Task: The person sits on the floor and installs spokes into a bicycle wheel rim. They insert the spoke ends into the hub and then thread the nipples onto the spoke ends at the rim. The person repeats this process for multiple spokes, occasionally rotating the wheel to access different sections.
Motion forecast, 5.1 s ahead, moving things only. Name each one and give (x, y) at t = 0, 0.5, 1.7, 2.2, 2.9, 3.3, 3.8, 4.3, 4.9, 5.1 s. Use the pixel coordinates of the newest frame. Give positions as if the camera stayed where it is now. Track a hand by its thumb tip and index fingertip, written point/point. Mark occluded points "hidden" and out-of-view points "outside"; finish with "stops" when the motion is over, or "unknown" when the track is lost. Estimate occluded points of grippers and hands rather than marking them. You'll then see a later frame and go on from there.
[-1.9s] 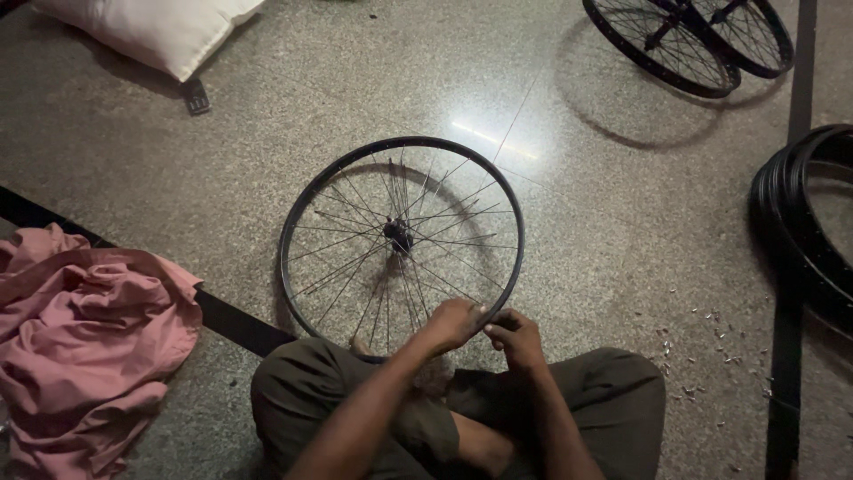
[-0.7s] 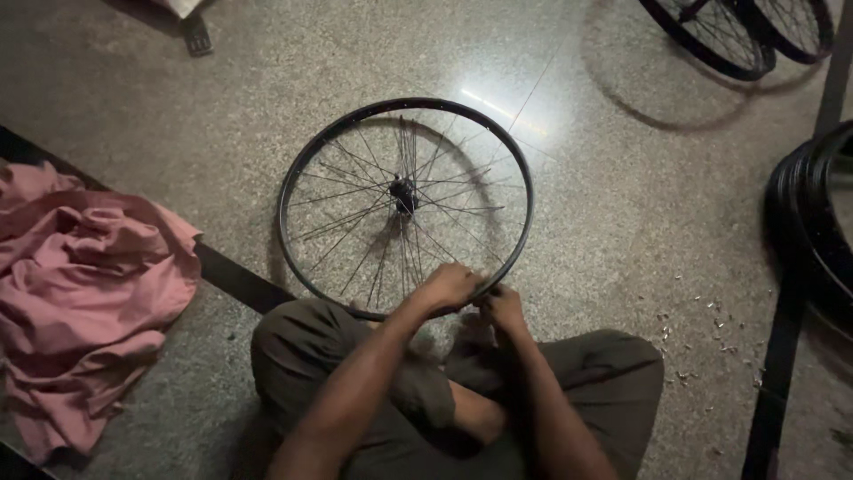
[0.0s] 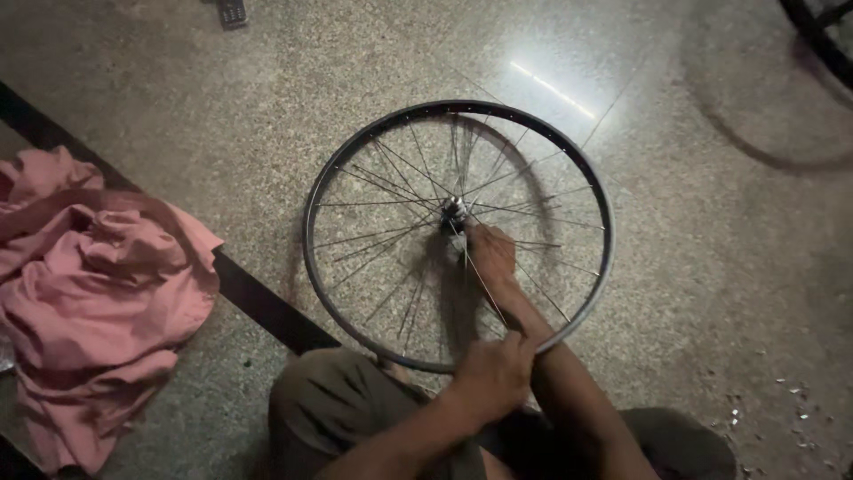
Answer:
black spoked bicycle wheel: (457, 233) (500, 214) (577, 263) (514, 248) (509, 256) (508, 257) (505, 254) (512, 253) stops
left hand: (524, 365)/(526, 347) (504, 374)/(504, 367) (572, 315)/(584, 301) (521, 291)/(521, 268) (490, 284)/(487, 278) (487, 276)/(479, 272) (500, 272)/(495, 274) (504, 268)/(505, 268) (495, 262)/(489, 255) (506, 272)/(495, 270)
right hand: (468, 228)/(472, 242) (524, 215)/(529, 220) (628, 275)/(637, 258) (548, 198)/(551, 200) (508, 304)/(516, 305) (534, 305)/(547, 304) (589, 279)/(605, 261) (528, 286)/(512, 295) (526, 300)/(526, 309) (522, 300)/(523, 311)

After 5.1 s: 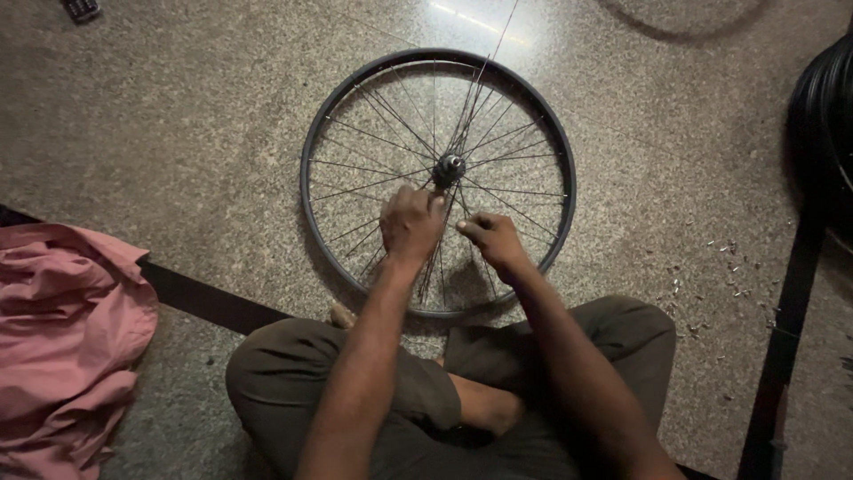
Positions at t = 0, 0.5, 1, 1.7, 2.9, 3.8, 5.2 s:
black spoked bicycle wheel: (440, 180) (437, 180) (439, 179) (438, 179) (431, 179) (433, 182) (422, 177)
left hand: (438, 201)/(427, 202) (437, 208)/(429, 205) (440, 203)/(434, 203) (446, 211)/(439, 211) (441, 207)/(437, 208) (442, 209)/(432, 206) (428, 185)/(408, 186)
right hand: (460, 225)/(464, 235) (454, 226)/(457, 236) (461, 210)/(458, 231) (459, 216)/(454, 213) (487, 244)/(490, 254) (465, 243)/(454, 239) (468, 235)/(461, 234)

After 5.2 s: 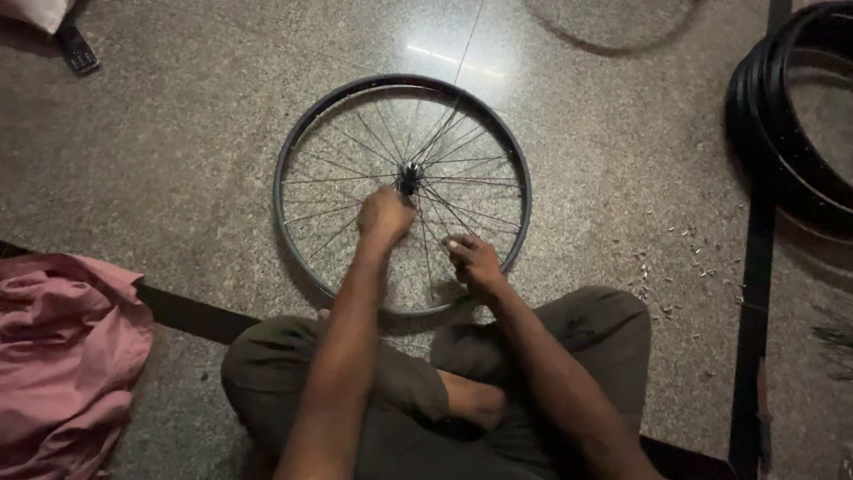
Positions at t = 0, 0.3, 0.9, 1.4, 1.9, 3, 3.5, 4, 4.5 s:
black spoked bicycle wheel: (404, 191) (408, 191) (412, 194) (421, 192) (404, 193) (367, 184) stops
left hand: (409, 197)/(392, 201) (355, 190)/(349, 193) (418, 228)/(414, 222) (393, 275)/(389, 274) (428, 287)/(421, 299) (447, 251)/(438, 243) (449, 245)/(444, 238) stops
right hand: (451, 241)/(445, 241) (450, 240)/(444, 239) (425, 270)/(421, 276) (417, 316)/(414, 299) (463, 301)/(469, 280) (481, 271)/(478, 268) (473, 270)/(470, 263) (467, 266)/(471, 258) (461, 263)/(469, 259)

